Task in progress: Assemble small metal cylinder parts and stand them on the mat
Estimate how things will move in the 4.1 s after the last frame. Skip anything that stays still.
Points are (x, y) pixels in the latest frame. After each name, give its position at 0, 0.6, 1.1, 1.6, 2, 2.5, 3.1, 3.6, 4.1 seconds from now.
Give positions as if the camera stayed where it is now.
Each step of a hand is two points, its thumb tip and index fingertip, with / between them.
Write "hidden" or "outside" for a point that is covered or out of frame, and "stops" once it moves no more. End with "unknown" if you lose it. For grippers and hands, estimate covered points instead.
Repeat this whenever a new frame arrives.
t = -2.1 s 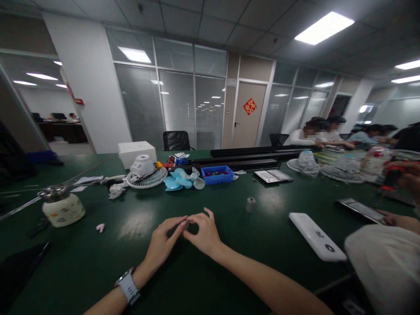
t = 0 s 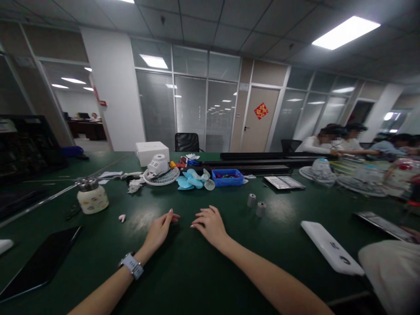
small metal cylinder: (261, 209) (260, 208) (259, 207) (228, 211) (202, 220) (198, 221) (262, 207) stops
left hand: (173, 211)/(178, 217) (178, 214)/(181, 220) (179, 215)/(181, 220) (187, 219)/(189, 214) (200, 215)/(202, 211) (181, 228)/(181, 212) (180, 225)/(179, 211) (165, 210)/(168, 210) (170, 213)/(170, 212)
right hand: (194, 221)/(194, 221) (252, 192)/(253, 193) (252, 197)/(256, 192) (224, 216)/(226, 208) (194, 227)/(195, 217) (191, 231)/(194, 217) (258, 206)/(265, 197) (175, 230)/(178, 225) (263, 196)/(263, 196)

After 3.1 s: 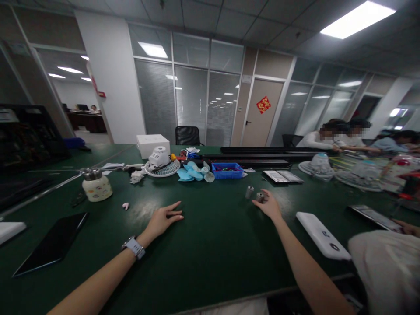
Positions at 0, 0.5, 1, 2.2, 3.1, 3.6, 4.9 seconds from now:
small metal cylinder: (249, 192) (249, 192) (249, 192) (209, 203) (185, 216) (248, 193) (244, 196)
left hand: (181, 213)/(180, 201) (166, 199)/(169, 200) (172, 202)/(172, 202) (185, 208)/(185, 203) (177, 216)/(178, 212) (178, 216)/(179, 212) (170, 202)/(172, 208)
right hand: (256, 198)/(263, 190) (176, 218)/(179, 213) (260, 188)/(260, 188) (208, 203)/(211, 189) (183, 220)/(184, 200) (246, 192)/(247, 188) (253, 185)/(254, 185)

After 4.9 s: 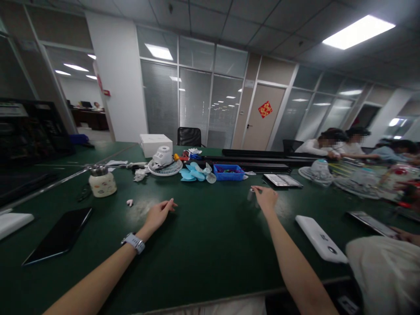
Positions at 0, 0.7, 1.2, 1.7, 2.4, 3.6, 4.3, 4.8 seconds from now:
small metal cylinder: (251, 194) (251, 194) (251, 194) (251, 194) (238, 193) (246, 190) stops
small metal cylinder: hidden hidden (253, 202) (220, 206) (203, 215) (203, 215) (201, 214) (238, 201)
left hand: (173, 200)/(175, 206) (174, 201)/(176, 208) (178, 203)/(180, 205) (200, 215)/(201, 206) (197, 220)/(196, 203) (200, 211)/(201, 204) (181, 214)/(182, 212) (174, 206)/(175, 204)
right hand: (254, 187)/(255, 187) (253, 189)/(253, 190) (249, 204)/(254, 195) (216, 210)/(220, 202) (236, 195)/(235, 188) (213, 209)/(212, 199) (197, 221)/(196, 211) (233, 205)/(235, 201)

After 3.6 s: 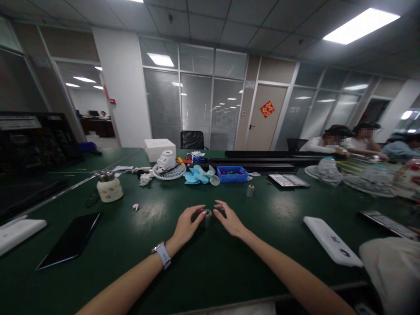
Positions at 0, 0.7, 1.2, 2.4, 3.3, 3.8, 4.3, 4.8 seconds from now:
small metal cylinder: (250, 190) (250, 190) (250, 190) (250, 190) (250, 190) (250, 188) (204, 214) (203, 212)
small metal cylinder: (208, 218) (205, 216) (243, 202) (261, 199) stops
left hand: (204, 213)/(205, 206) (186, 216)/(186, 214) (179, 209)/(180, 207) (172, 207)/(177, 203) (173, 208)/(177, 204) (176, 209)/(179, 205) (204, 210)/(205, 204) (192, 205)/(193, 202)
right hand: (218, 211)/(217, 201) (202, 223)/(201, 214) (238, 207)/(239, 202) (230, 193)/(228, 192) (261, 192)/(263, 191) (247, 189)/(250, 187) (201, 216)/(202, 200) (199, 220)/(204, 199)

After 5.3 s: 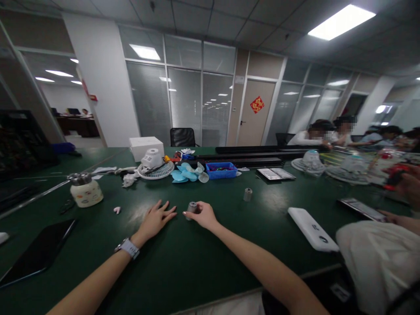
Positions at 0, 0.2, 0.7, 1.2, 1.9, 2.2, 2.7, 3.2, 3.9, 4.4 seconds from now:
small metal cylinder: (192, 209) (215, 200) (225, 195) (242, 183) (242, 190) stops
small metal cylinder: (247, 194) (247, 194) (247, 194) (247, 194) (247, 194) (247, 194) hidden hidden (247, 195) (191, 217)
left hand: (175, 215)/(176, 208) (175, 213)/(174, 203) (173, 209)/(171, 200) (172, 210)/(170, 200) (162, 201)/(163, 201) (165, 202)/(165, 202) (166, 202)/(165, 202) (167, 203)/(165, 203) (168, 205)/(165, 202) (190, 214)/(194, 207)
right hand: (187, 213)/(191, 207) (213, 194)/(209, 196) (227, 186)/(216, 193) (238, 180)/(241, 181) (170, 216)/(173, 210) (191, 203)/(191, 204) (243, 182)/(243, 182) (243, 182)/(243, 183) (244, 198)/(248, 194) (183, 224)/(184, 215)

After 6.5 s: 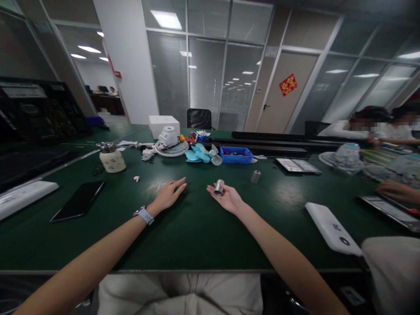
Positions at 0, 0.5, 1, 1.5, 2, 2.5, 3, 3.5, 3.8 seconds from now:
small metal cylinder: (219, 187) (220, 194) (213, 189) (220, 185) (226, 183) (222, 185) (222, 184) (246, 177) (264, 184)
right hand: (220, 182)/(215, 183) (224, 179)/(213, 182) (217, 189)/(214, 183) (222, 178)/(219, 178) (229, 175)/(222, 179) (219, 186)/(222, 182) (218, 187)/(220, 180) (240, 174)/(247, 176) (258, 181)/(266, 183)

